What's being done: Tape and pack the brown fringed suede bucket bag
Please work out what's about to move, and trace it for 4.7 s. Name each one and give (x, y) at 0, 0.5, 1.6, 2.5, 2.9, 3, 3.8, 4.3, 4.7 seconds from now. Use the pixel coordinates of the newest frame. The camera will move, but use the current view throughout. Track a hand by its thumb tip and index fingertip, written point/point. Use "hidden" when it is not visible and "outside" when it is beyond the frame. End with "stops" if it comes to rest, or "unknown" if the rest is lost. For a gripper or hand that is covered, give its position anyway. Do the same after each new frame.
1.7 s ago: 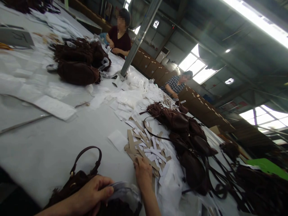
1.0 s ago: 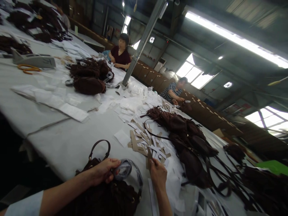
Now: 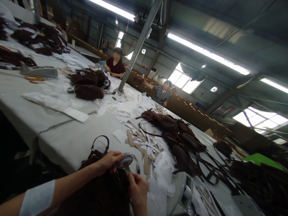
coiled wrapped shoulder strap: (126, 161) (130, 166) (133, 155) (141, 175) (138, 184) (139, 184) (136, 174) (136, 172) (139, 170)
cardboard strip: (128, 171) (129, 163) (135, 146) (143, 168) (140, 179) (139, 179) (139, 167) (138, 166) (134, 165)
left hand: (125, 155)/(122, 161) (127, 164)/(126, 166) (136, 152)/(135, 155) (136, 180)/(133, 180) (135, 187)/(134, 186) (135, 187)/(133, 186) (142, 167)/(136, 171) (140, 163)/(134, 168) (137, 163)/(130, 170)
right hand: (129, 171)/(126, 177) (123, 175)/(125, 168) (150, 165)/(143, 156) (140, 170)/(145, 158) (143, 181)/(143, 184) (144, 180)/(144, 183) (141, 177)/(139, 166) (142, 174)/(141, 166) (136, 182)/(134, 168)

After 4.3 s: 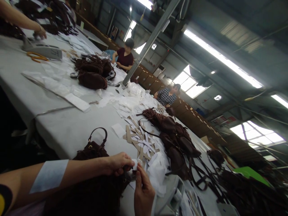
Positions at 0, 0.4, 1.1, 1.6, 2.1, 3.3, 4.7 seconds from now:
coiled wrapped shoulder strap: (132, 170) (135, 168) (130, 167) (129, 167) (132, 167) (129, 158) (128, 160)
cardboard strip: (135, 164) (131, 162) (126, 161) (125, 161) (127, 161) (123, 155) (123, 156)
piece of clear tape: hidden hidden (176, 210) outside (149, 204) (123, 159) (124, 156)
left hand: (138, 162)/(131, 166) (134, 162)/(127, 166) (127, 160)/(121, 165) (126, 159)/(120, 164) (128, 161)/(124, 164) (123, 151)/(120, 156) unknown
right hand: (138, 173)/(138, 164) (131, 179)/(131, 166) (177, 210)/(173, 212) outside (149, 210)/(146, 209) (124, 159)/(121, 160) (127, 160)/(133, 157)

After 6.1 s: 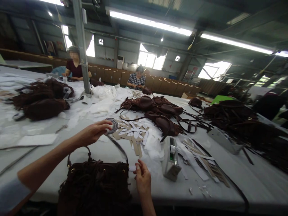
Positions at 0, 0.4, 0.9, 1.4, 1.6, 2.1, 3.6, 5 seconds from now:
brown fringed suede bucket bag: (97, 189) (94, 190) (99, 190) (100, 194) (98, 192) (99, 184) (103, 193) hidden
coiled wrapped shoulder strap: (111, 125) (106, 127) (107, 150) (106, 159) (117, 156) (124, 147) (125, 142) (125, 142)
cardboard strip: (107, 128) (101, 130) (103, 148) hidden hidden hidden hidden hidden
left hand: (108, 131)/(110, 132) (102, 129)/(96, 106) (104, 150)/(108, 143) (102, 159)/(108, 155) (111, 159)/(117, 148) (81, 136)/(83, 134) (121, 163)/(118, 171) unknown
right hand: (137, 164)/(138, 159) (126, 165)/(123, 162) (136, 169)/(133, 165) (133, 162)/(132, 158) (120, 156)/(123, 149) (127, 147)/(132, 145) (135, 168)/(134, 161) unknown

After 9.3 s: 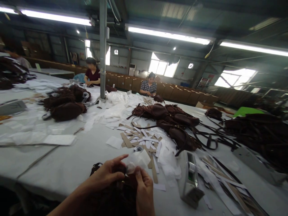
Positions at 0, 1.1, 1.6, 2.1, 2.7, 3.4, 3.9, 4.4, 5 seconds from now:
brown fringed suede bucket bag: (110, 197) (112, 192) (109, 194) (106, 196) (101, 198) (93, 197) (88, 200) (85, 198) (84, 198)
translucent white wrapping sleeve: (137, 161) (139, 165) (142, 161) (134, 162) (129, 157) (127, 148) (125, 145) (120, 147) (116, 149)
left hand: (123, 175)/(129, 155) (123, 178)/(130, 169) (123, 173)/(128, 158) (123, 169)/(126, 165) (123, 159)/(122, 161) (113, 155)/(116, 153) (113, 152)/(116, 150) (106, 159)/(108, 154) (105, 158)/(110, 143)
right hand: (137, 167)/(132, 167) (143, 159)/(143, 155) (135, 165)/(130, 166) (130, 166)/(126, 169) (125, 162)/(123, 171) (126, 151)/(124, 158) (119, 151)/(118, 157) stops

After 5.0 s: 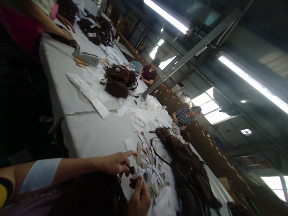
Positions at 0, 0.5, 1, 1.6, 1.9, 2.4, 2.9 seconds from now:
brown fringed suede bucket bag: (92, 195) (99, 184) (106, 183) (90, 206) (89, 200) stops
translucent white wrapping sleeve: (139, 172) (131, 172) (130, 171) (130, 171) (125, 174) (126, 173) (125, 168)
left hand: (127, 172)/(138, 159) (128, 169)/(126, 171) (125, 169)/(124, 170) (124, 172)/(127, 171) (112, 171)/(117, 166) (113, 175)/(117, 170) (116, 163)/(117, 164)
right hand: (140, 177)/(133, 179) (133, 174)/(125, 177) (130, 173)/(124, 173) (126, 177)/(128, 172) (128, 176)/(128, 173) (122, 174)/(122, 172) (110, 183)/(107, 180)

